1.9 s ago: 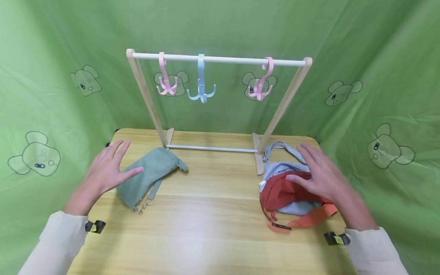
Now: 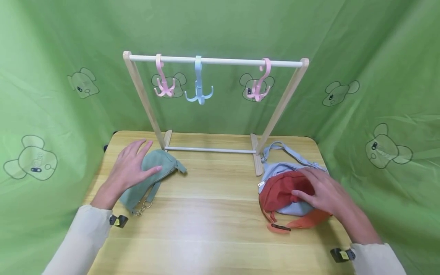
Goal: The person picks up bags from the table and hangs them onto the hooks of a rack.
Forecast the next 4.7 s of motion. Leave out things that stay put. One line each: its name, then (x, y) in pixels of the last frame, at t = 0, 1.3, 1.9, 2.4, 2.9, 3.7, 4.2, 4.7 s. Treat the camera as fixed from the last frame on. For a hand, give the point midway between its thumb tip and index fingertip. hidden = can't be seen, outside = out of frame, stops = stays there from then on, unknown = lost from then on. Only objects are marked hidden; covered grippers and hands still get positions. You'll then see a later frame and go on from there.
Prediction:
right hand: (305, 181) (306, 191) (309, 195) (311, 199) (308, 204) (309, 211) (309, 216) (309, 220)

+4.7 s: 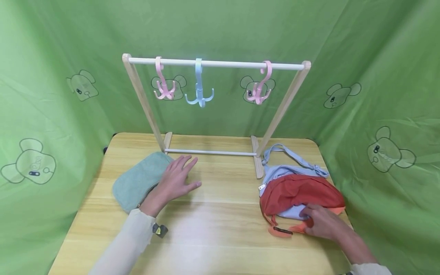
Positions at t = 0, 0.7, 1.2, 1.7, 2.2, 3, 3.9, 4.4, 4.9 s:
left hand: (210, 170) (214, 173) (219, 174) (224, 175) (228, 177) unknown
right hand: (310, 224) (308, 228) (313, 226) (312, 217) (311, 212) (310, 208) (308, 202) stops

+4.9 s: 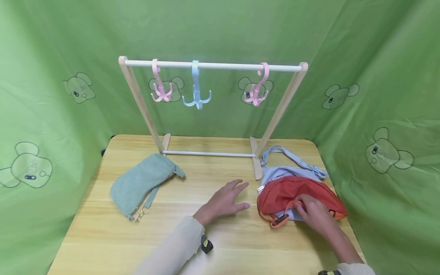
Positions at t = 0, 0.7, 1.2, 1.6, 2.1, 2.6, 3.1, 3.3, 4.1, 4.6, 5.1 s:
red waist bag with orange strap: (297, 196) (295, 194) (296, 194) (295, 193) (295, 193) (294, 193) (294, 192) (294, 192) (290, 189) (282, 189) (270, 190)
left hand: (259, 192) (271, 196) (275, 198) (278, 200) (284, 206) (286, 205) (277, 201) (275, 200) (268, 190) (268, 186) (261, 176)
right hand: (305, 202) (300, 200) (297, 199) (294, 199) (290, 200) (287, 200) (283, 200) (283, 199) (294, 198) (299, 186) (294, 178)

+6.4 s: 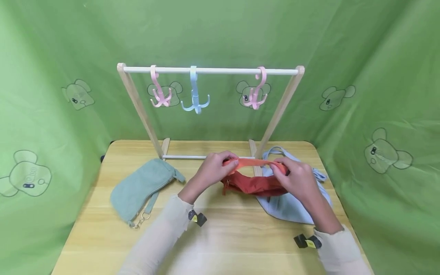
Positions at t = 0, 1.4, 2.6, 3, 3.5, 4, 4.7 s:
red waist bag with orange strap: (256, 182) (251, 155) (254, 141) (255, 137) stops
left hand: (249, 161) (242, 123) (242, 102) (244, 98) stops
right hand: (284, 164) (282, 135) (281, 115) (283, 110) (284, 104) stops

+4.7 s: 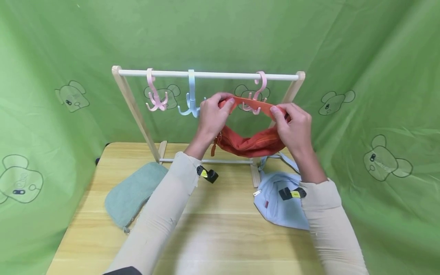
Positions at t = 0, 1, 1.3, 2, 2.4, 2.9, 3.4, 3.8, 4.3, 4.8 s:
red waist bag with orange strap: (251, 142) (247, 150) (247, 150) (245, 150) (244, 151) (244, 151) (244, 151) (245, 151) (247, 151) (243, 152)
left hand: (244, 99) (246, 105) (246, 107) (243, 113) (241, 116) (238, 118) (235, 121) (232, 124) (230, 128) (225, 134)
right hand: (284, 108) (280, 115) (279, 118) (276, 123) (277, 125) (279, 125) (281, 127) (283, 129) (285, 131) (282, 134)

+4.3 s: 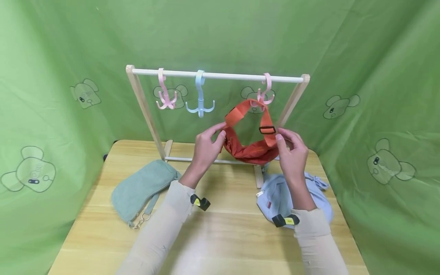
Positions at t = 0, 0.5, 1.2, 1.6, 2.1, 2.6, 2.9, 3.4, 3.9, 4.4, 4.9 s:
left hand: (236, 127) (230, 134) (219, 145) (210, 150) (203, 156) (195, 163) (192, 166) (187, 171) (182, 178) (173, 185) (170, 192)
right hand: (289, 131) (287, 134) (280, 141) (271, 145) (263, 147) (258, 152) (254, 155) (243, 160) (234, 165) (228, 170) (222, 175)

